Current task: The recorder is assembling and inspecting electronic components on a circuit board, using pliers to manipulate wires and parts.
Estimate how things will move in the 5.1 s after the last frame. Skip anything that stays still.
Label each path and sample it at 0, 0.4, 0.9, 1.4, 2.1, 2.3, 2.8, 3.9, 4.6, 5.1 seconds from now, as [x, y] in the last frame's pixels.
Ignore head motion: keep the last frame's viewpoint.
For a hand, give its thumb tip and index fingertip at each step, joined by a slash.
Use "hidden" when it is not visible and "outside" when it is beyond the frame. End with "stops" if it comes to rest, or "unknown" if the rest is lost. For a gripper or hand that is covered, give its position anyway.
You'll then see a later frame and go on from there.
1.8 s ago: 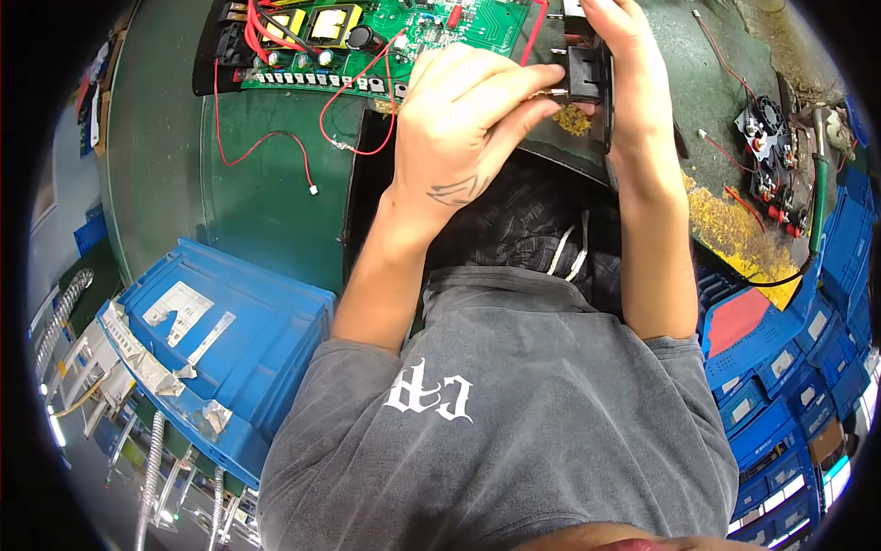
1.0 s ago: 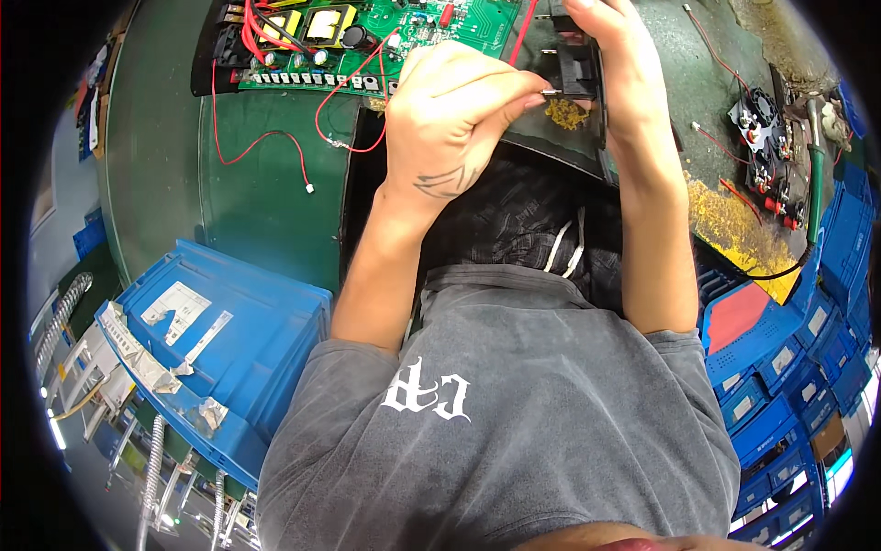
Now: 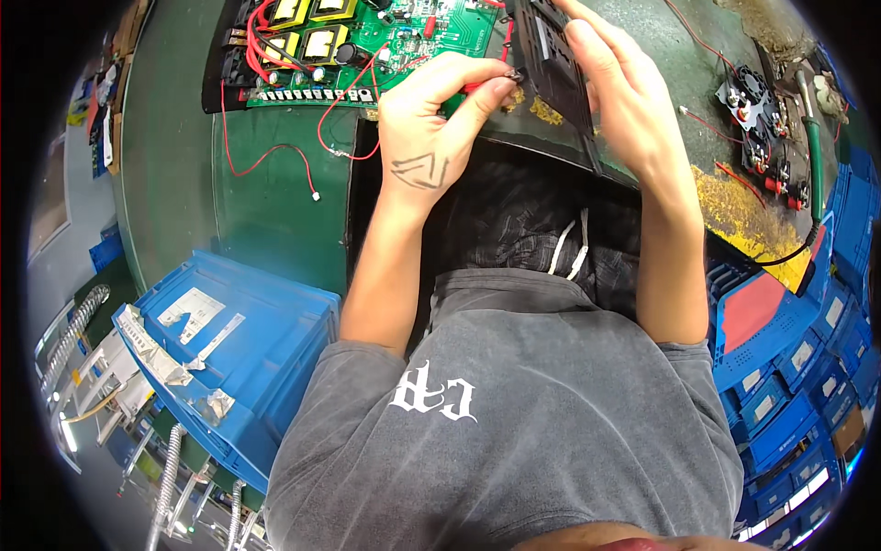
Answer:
black vented socket panel: [553, 58] [553, 37] [565, 48] [562, 43] [557, 44] [558, 48] [550, 44] [513, 5] outside outside
black-handled pliers: [595, 145] [588, 90] [633, 114] [587, 98] [585, 99] [587, 101] [639, 142] [519, 115] [532, 76] [539, 64]
thick red wire with terminals: [485, 88] [491, 84] [502, 88] [525, 89] [526, 89] [526, 91] [497, 86] [466, 30] [460, 19] [463, 17]
left hand: [508, 84]/[508, 75] [515, 84]/[514, 72] [521, 92]/[523, 77] [526, 98]/[523, 82] [525, 91]/[523, 82] [527, 93]/[526, 84] [522, 89]/[523, 72] [462, 39]/[458, 25] [457, 30]/[453, 15] [457, 29]/[456, 14]
right hand: [571, 40]/[568, 6] [583, 142]/[630, 73] [639, 154]/[654, 83] [571, 158]/[578, 82] [573, 159]/[580, 68] [575, 157]/[591, 67] [602, 215]/[607, 108] [536, 180]/[531, 97] [574, 130]/[539, 53] [585, 116]/[547, 66]

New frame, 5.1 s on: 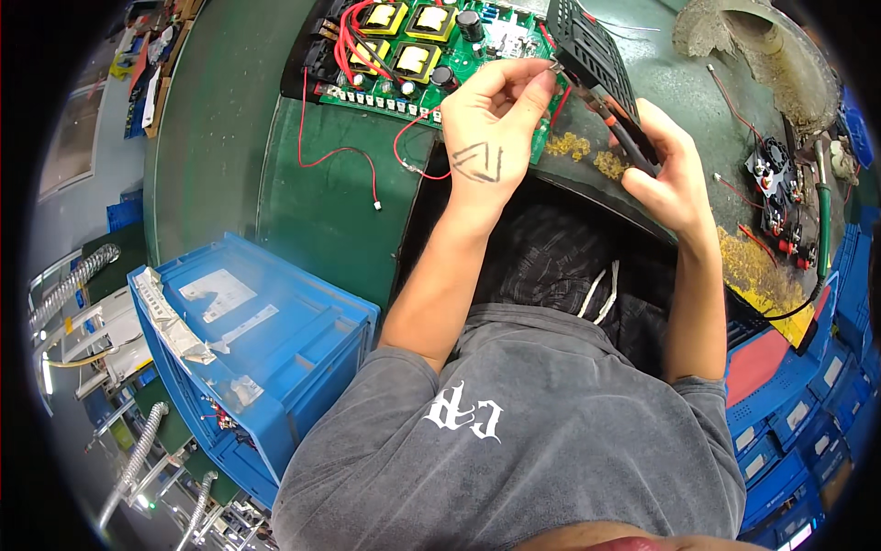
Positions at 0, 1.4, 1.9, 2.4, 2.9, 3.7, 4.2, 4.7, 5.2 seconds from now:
black vented socket panel: [595, 55] [600, 54] [599, 58] [604, 61] [603, 60] [600, 59] [600, 60] [609, 71] [626, 109]
black-handled pliers: [615, 124] [621, 123] [623, 125] [623, 128] [623, 127] [619, 128] [620, 128] [635, 162] [671, 174]
thick red wire with terminals: [555, 67] [561, 72] [562, 75] [566, 79] [566, 77] [562, 72] [562, 73] [571, 89] [579, 148]
left hand: [550, 78]/[548, 64] [559, 84]/[556, 72] [561, 88]/[558, 74] [564, 90]/[562, 73] [563, 88]/[562, 73] [558, 82]/[555, 67] [557, 82]/[557, 70] [565, 97]/[563, 81] [592, 150]/[590, 139]
right hand: [638, 174]/[612, 124] [640, 167]/[611, 118] [643, 172]/[620, 120] [641, 164]/[622, 128] [638, 163]/[612, 116] [637, 164]/[616, 115] [629, 163]/[618, 113] [651, 193]/[652, 138] [664, 204]/[677, 151]

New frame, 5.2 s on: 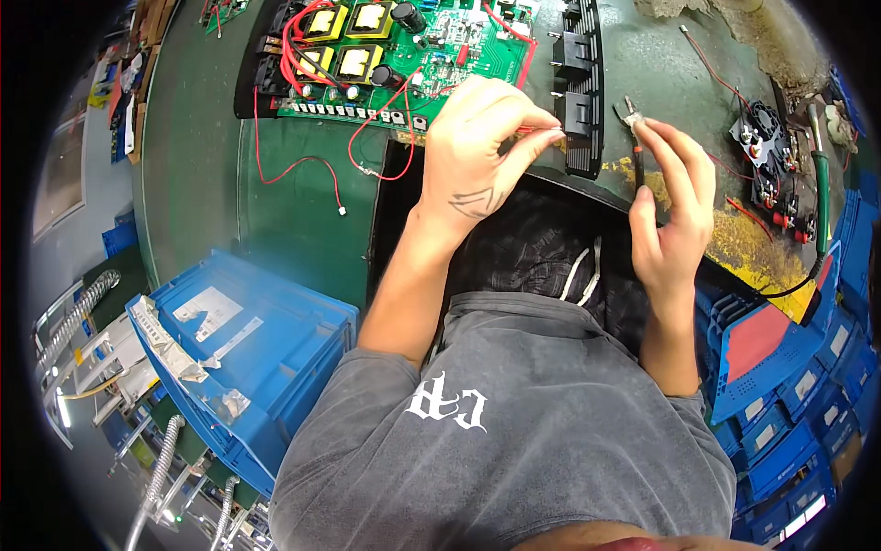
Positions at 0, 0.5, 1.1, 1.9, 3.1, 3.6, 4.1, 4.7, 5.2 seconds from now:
black vented socket panel: [582, 83] [583, 82] [583, 78] [582, 82] [580, 85] [577, 90] [569, 95] [587, 64] [590, 77]
black-handled pliers: [640, 149] [691, 172] stops
thick red wire with terminals: [534, 131] [509, 131] [515, 123] [514, 137] [514, 136] [517, 139] [507, 142] [519, 116] [526, 118]
left hand: [550, 131]/[544, 120] [463, 147]/[464, 123] [463, 82]/[481, 85] [508, 69]/[523, 45] [509, 80]/[499, 80] [529, 71]/[518, 68] [524, 78]/[521, 73] [543, 68]/[540, 48] [154, 52]/[169, 35]
right hand: [636, 182]/[646, 123] [574, 133]/[598, 57] [576, 131]/[595, 51] [590, 113]/[592, 27] [595, 112]/[608, 30] [589, 114]/[609, 30] [574, 121]/[610, 13] [582, 100]/[608, 31] [621, 162]/[650, 81]

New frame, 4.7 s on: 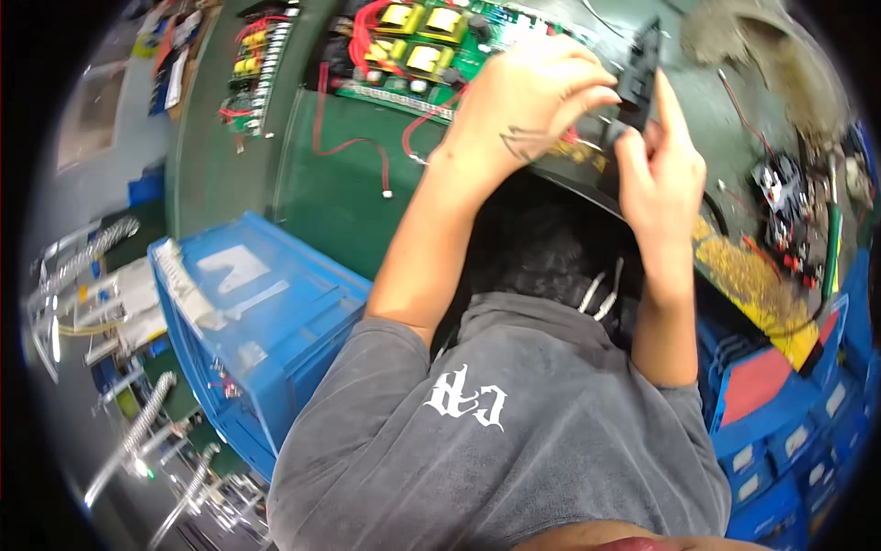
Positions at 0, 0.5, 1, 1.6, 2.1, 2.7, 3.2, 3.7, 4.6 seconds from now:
black vented socket panel: [633, 99] [634, 111] [634, 111] [634, 111] [634, 111] [634, 111] [634, 111] [634, 111] [632, 120]
thick red wire with terminals: [568, 54] [568, 54] [568, 54] [568, 54] [568, 54] [568, 54] [568, 54] [584, 53] [592, 56]
green circuit board with yellow transformers: [256, 72] [256, 72] [241, 76] [240, 78] outside outside hidden hidden hidden
left hand: [596, 97]/[596, 79] [234, 7]/outside [236, 35]/[236, 49] [220, 48]/[220, 49] unknown
right hand: [625, 130]/[656, 72] [651, 190]/[686, 122] [729, 300]/[731, 269] [728, 257]/[724, 232] [741, 317]/[746, 288] [741, 337]/[749, 304] [719, 224]/[708, 197] [699, 158]/[693, 134] [647, 93]/[644, 84]

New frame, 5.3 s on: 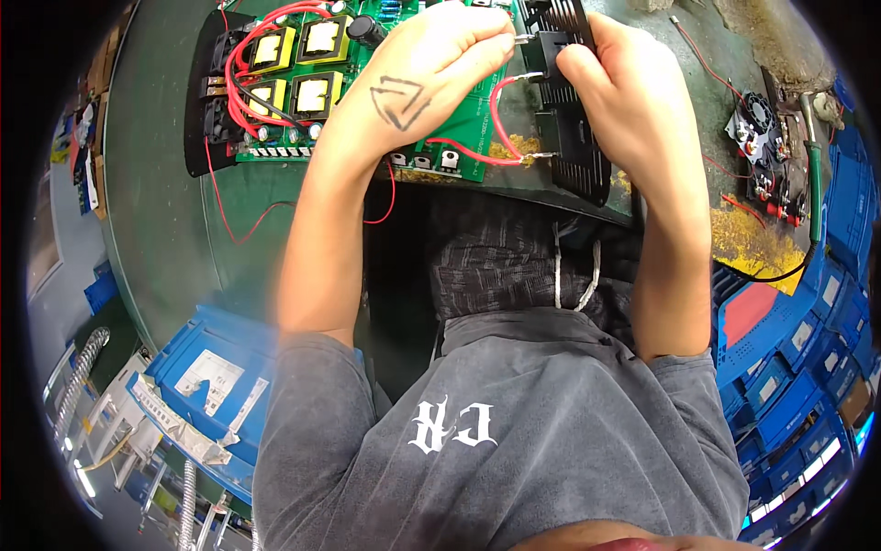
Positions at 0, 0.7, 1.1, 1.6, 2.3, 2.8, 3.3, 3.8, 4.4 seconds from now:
black vented socket panel: [569, 94] [569, 95] [563, 96] [568, 93] [590, 69] [582, 71] [587, 76] stops
thick red wire with terminals: [518, 40] [515, 37] [513, 40] [506, 37] [501, 15] [515, 38] [534, 85] [530, 81] [526, 78]
left hand: [497, 66]/[518, 43] [516, 49]/[520, 26] [510, 48]/[511, 28] [514, 53]/[521, 30] [475, 40]/outside [502, 85]/[529, 62] [563, 93]/[562, 68] [536, 92]/[534, 75] [523, 89]/[527, 73]
right hand: [584, 73]/[584, 46] [568, 45]/[579, 41] [570, 45]/[574, 38] [565, 40]/[584, 41] [594, 32]/[611, 35] [584, 17]/[602, 22] [584, 30]/[590, 33] [577, 14]/[596, 21] [574, 29]/[585, 34]

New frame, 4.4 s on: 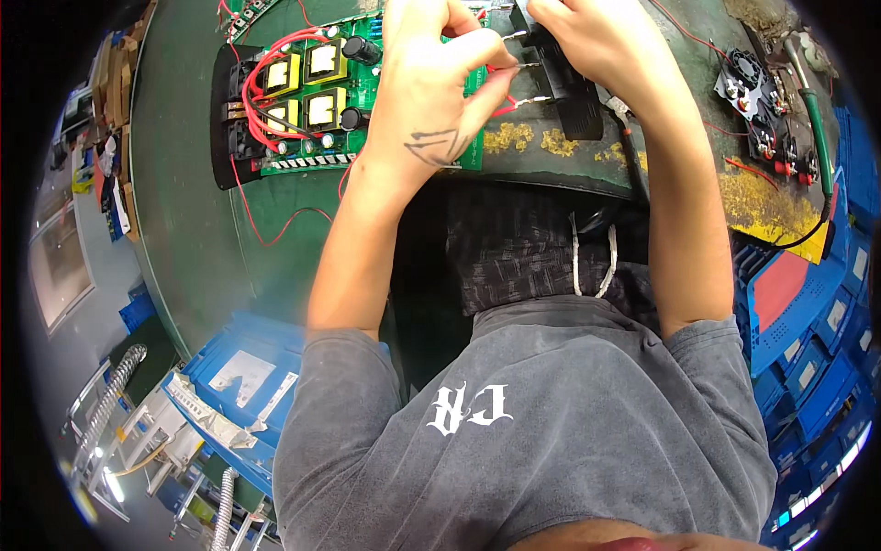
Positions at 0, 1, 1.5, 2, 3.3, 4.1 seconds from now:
black vented socket panel: [562, 61] [564, 62] [553, 55] [558, 31] [532, 26] [543, 28]
thick red wire with terminals: [504, 67] [513, 65] [511, 65] [462, 26] stops
thin red wire with metal terminal: [344, 182] [344, 182] [344, 182] [344, 182] [424, 53] [415, 5]
left hand: [505, 78]/[503, 63] [516, 66]/[513, 65] [522, 64]/[514, 57] [490, 90]/[475, 46] [396, 27]/[388, 7] [404, 4]/[401, 26]
right hand: [543, 16]/[557, 19] outside/[552, 3] [553, 2]/[547, 10] outside outside [540, 11]/[536, 13]

